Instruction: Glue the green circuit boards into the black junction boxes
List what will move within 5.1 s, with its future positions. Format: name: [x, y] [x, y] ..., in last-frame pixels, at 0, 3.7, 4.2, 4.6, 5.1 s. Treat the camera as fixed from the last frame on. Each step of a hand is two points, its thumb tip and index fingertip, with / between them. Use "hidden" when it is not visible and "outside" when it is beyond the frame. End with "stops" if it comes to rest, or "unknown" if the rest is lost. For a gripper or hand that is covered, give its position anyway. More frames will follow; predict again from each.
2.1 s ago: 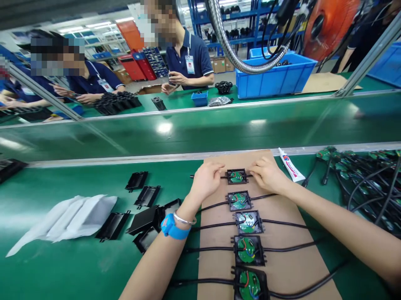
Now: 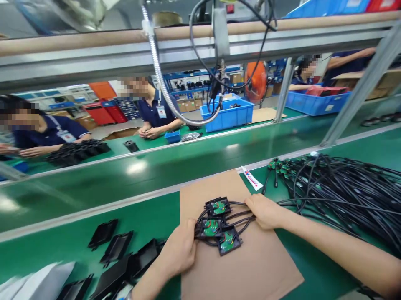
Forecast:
bunch of cabled junction boxes with boards: [218, 225] [129, 175] stops
black plastic junction box: [114, 277] hidden hidden [115, 277] [102, 268]
right hand: [258, 215]/[248, 207] [311, 186]/[306, 179] [350, 154]/[338, 149] unknown

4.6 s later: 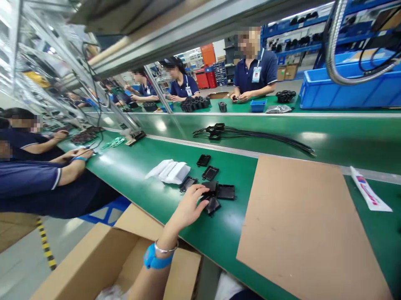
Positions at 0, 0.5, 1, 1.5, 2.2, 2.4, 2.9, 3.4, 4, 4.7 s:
black plastic junction box: [204, 160] [204, 160] [204, 160] [206, 160] [287, 178] [280, 178] [304, 194] [299, 190] stops
black plastic junction box: [211, 173] [211, 173] [211, 173] [211, 172] [302, 200] [304, 178] stops
black plastic junction box: [226, 192] [222, 192] [227, 183] [228, 184] [300, 219] [300, 216] [302, 208] [296, 205] stops
black plastic junction box: [210, 188] [205, 179] [222, 197] [223, 198] [288, 238] [293, 236] [295, 225] [289, 219] stops
black plastic junction box: [212, 205] [212, 205] [230, 217] [229, 216] [297, 272] [303, 270] [307, 256] [295, 244] stops
left hand: [207, 199]/[211, 189] [201, 183]/[204, 178] [221, 206]/[222, 209] [209, 162]/[207, 158] [297, 186]/[290, 183] [291, 183]/[281, 185] [304, 181]/[300, 184] [307, 176]/[299, 175] outside outside

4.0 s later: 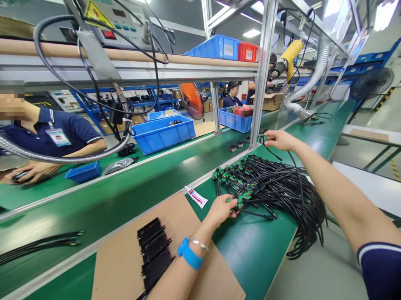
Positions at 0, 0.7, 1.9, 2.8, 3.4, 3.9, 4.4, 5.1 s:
round green circuit board with cables: [248, 194] [225, 198] [113, 228] [105, 221] [107, 211] outside [140, 266] [142, 229]
round green circuit board with cables: [244, 197] [210, 200] [120, 204] [126, 202] [113, 198] [69, 292] [167, 273] [167, 273]
round green circuit board with cables: [240, 201] [198, 207] [18, 257] [71, 247] [60, 228] outside outside outside
round green circuit board with cables: [236, 203] [184, 217] hidden hidden outside hidden outside outside
round green circuit board with cables: [230, 203] [167, 227] hidden hidden hidden hidden outside hidden
left hand: [237, 200]/[236, 202] [150, 237]/[171, 214] unknown
right hand: [265, 145]/[264, 142] [248, 215]/[248, 185] [147, 219]/[167, 194] [145, 216]/[144, 192] [104, 225]/[124, 218] unknown

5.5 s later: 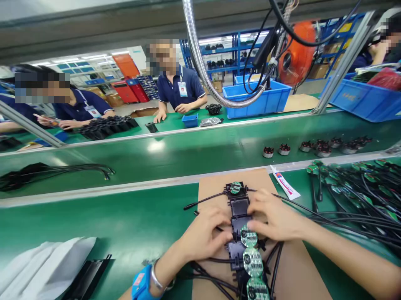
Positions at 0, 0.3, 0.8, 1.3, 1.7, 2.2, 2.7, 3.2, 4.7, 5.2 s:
round green circuit board with cables: [249, 237] [247, 224] [240, 207] stops
round green circuit board with cables: [253, 262] [253, 262] [253, 262] [250, 249] [246, 228] stops
round green circuit board with cables: [257, 289] [257, 289] [257, 289] [257, 289] [257, 289] outside [247, 252] stops
round green circuit board with cables: hidden hidden hidden outside outside outside outside outside [257, 293] [257, 293]
white glue tube: [285, 184] [285, 184] [285, 184] [285, 184] [285, 184] [285, 184] [285, 184] [285, 184] [251, 203] [240, 188]
left hand: [228, 227]/[228, 220] [226, 222]/[228, 224] [225, 222]/[227, 218] [225, 240]/[230, 242] [226, 229]/[226, 230] [247, 298]/[243, 294] [225, 253]/[222, 258] outside [259, 215]/[257, 209] [236, 190]/[239, 192]
right hand: [249, 220]/[250, 214] [251, 230]/[255, 224] [252, 216]/[251, 213] [257, 253]/[259, 241] [262, 222]/[258, 222] outside [263, 247]/[260, 243] [293, 287]/[296, 296] [258, 222]/[253, 210] [248, 245]/[237, 191]

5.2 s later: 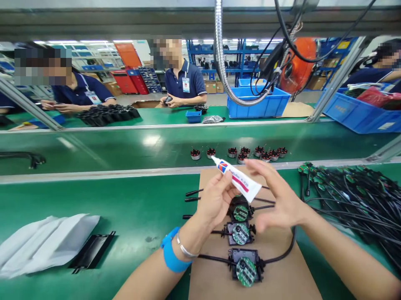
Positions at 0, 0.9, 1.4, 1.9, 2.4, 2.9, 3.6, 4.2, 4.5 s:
white glue tube: [239, 179] [229, 163] [232, 163] [235, 159] [234, 158] [233, 171] [242, 176] [240, 173] [253, 174]
left hand: [240, 172]/[241, 177] [239, 207]/[239, 190] [240, 207]/[238, 190] [241, 207]/[239, 190] [241, 211]/[239, 192] [244, 221]/[240, 201] [244, 222]/[240, 203] [242, 221]/[240, 203] [246, 231]/[244, 215]
right hand: [248, 212]/[240, 174] [216, 148]/[221, 157] [218, 149]/[224, 158] [221, 145]/[227, 154] [223, 145]/[228, 154] [223, 156]/[226, 166] [231, 158]/[235, 169] [230, 157]/[234, 167] [242, 156]/[244, 169]

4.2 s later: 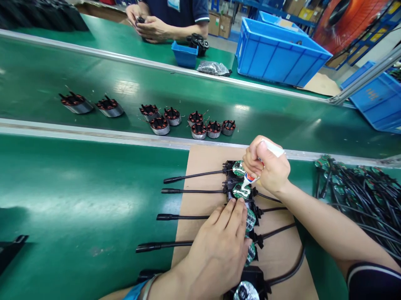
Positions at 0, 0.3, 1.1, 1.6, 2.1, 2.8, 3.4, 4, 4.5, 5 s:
round green circuit board with cables: [246, 292] [246, 292] [246, 292] [246, 292] [246, 292] [246, 292] [246, 292] [253, 297] [250, 293] [249, 291]
white glue tube: [259, 167] [292, 179] [278, 221] [278, 209] [306, 222] [283, 283] [300, 286] [308, 290] outside outside
left hand: [251, 237]/[248, 207] [256, 256]/[253, 226] [252, 280]/[254, 243] [250, 280]/[253, 243] [253, 295]/[257, 264] outside/[250, 280] outside/[250, 281] outside outside outside
right hand: [261, 140]/[258, 159] [305, 150]/[291, 173] [284, 200]/[278, 221] [286, 189]/[279, 208] [324, 201]/[310, 220] [292, 279]/[283, 288] [319, 276]/[309, 291] [333, 282]/[319, 293] outside outside

